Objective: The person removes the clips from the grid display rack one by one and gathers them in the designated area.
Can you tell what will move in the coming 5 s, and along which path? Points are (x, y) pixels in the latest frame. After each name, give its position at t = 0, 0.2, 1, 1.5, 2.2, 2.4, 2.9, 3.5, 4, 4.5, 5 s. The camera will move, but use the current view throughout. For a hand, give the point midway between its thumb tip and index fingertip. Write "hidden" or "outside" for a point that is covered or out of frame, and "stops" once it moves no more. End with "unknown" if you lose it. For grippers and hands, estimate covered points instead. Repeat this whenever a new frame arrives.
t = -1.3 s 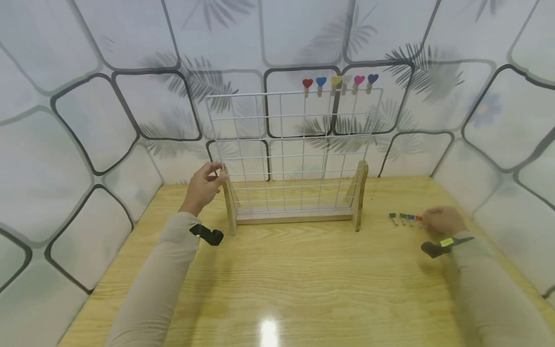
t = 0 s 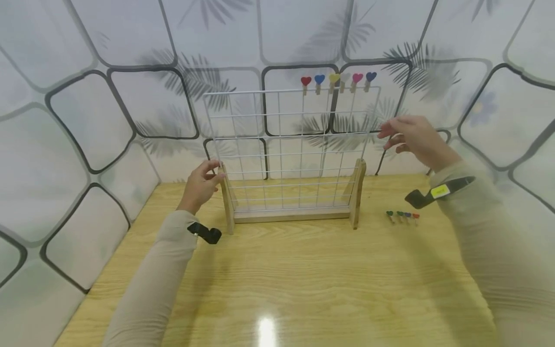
red heart clip: (305, 84) (305, 84) (305, 84) (305, 84) (304, 85) (305, 85) (304, 84) (299, 70) (315, 90) (349, 113) (377, 143)
right hand: (382, 125) (370, 119) (322, 81) (305, 68) (301, 80) (301, 80) (301, 78) (297, 61) (315, 82) (346, 108) (375, 140)

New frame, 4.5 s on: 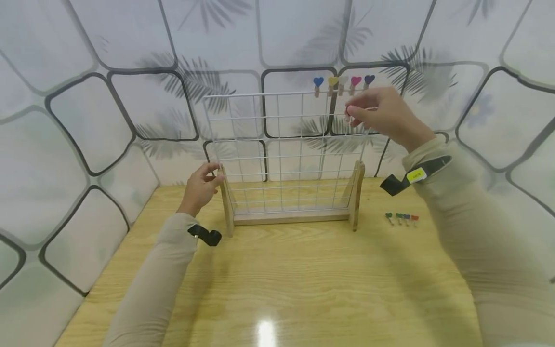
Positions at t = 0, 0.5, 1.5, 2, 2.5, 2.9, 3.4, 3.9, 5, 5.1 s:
red heart clip: (348, 115) (377, 144) (418, 196) (427, 215) (424, 219) stops
right hand: (345, 110) (374, 141) (415, 191) (424, 211) (424, 214) (423, 214) (420, 199) (411, 146) (348, 63) (339, 63)

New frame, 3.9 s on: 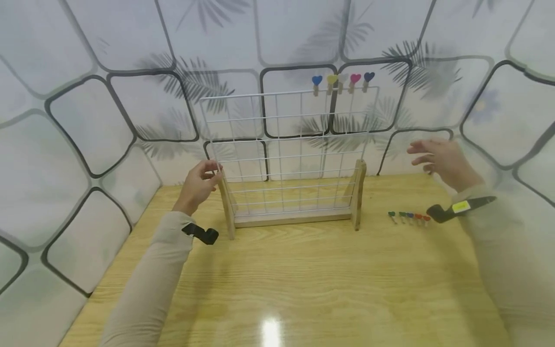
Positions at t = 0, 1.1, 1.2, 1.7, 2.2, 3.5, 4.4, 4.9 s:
light blue heart clip: (317, 83) (317, 83) (317, 83) (315, 83) (316, 84) (349, 92) (416, 143) (428, 179)
right hand: (413, 144) (347, 60) (337, 60) (315, 77) (314, 80) (349, 91) (413, 141) (426, 175)

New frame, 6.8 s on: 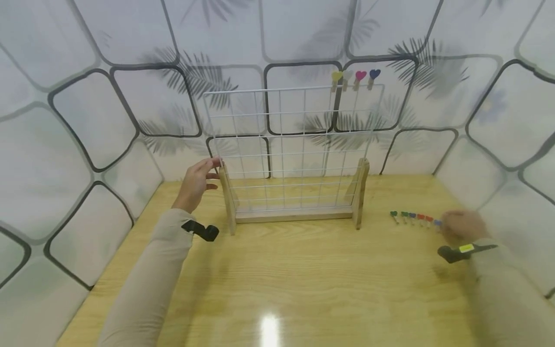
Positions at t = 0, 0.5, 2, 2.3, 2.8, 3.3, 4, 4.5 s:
yellow heart clip: (336, 79) (336, 79) (336, 79) (336, 79) (335, 79) (335, 80) (340, 73) (382, 106)

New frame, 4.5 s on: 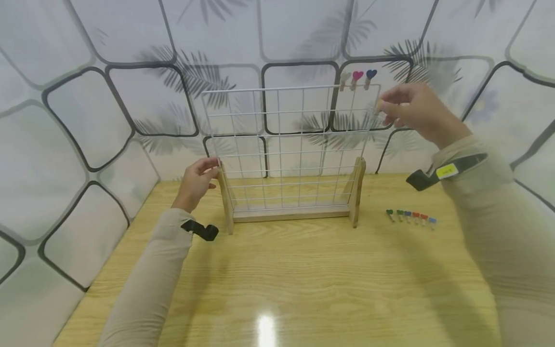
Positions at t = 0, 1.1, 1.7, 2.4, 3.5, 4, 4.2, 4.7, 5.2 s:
yellow heart clip: (379, 107) (435, 187) (443, 217) (441, 224) stops
right hand: (377, 106) (433, 183) (442, 207) (442, 217) (400, 104) (362, 66) (347, 69) (342, 75) (342, 66)

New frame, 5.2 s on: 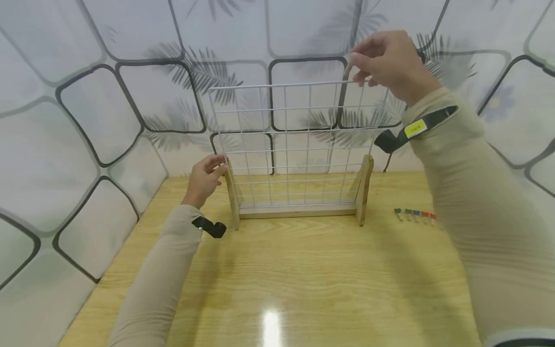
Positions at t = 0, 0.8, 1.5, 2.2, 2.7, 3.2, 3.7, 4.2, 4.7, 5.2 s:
white heart clip: (349, 67) (423, 142) (404, 221) (402, 233) stops
pink heart clip: (365, 74) (365, 74) (365, 74) (365, 74) (365, 74) (365, 74) (365, 74) (363, 74) (363, 76) (368, 62)
right hand: (350, 61) (420, 138) (401, 215) (401, 224) (404, 178) (404, 111) (379, 62) (363, 68) (362, 71) (368, 60)

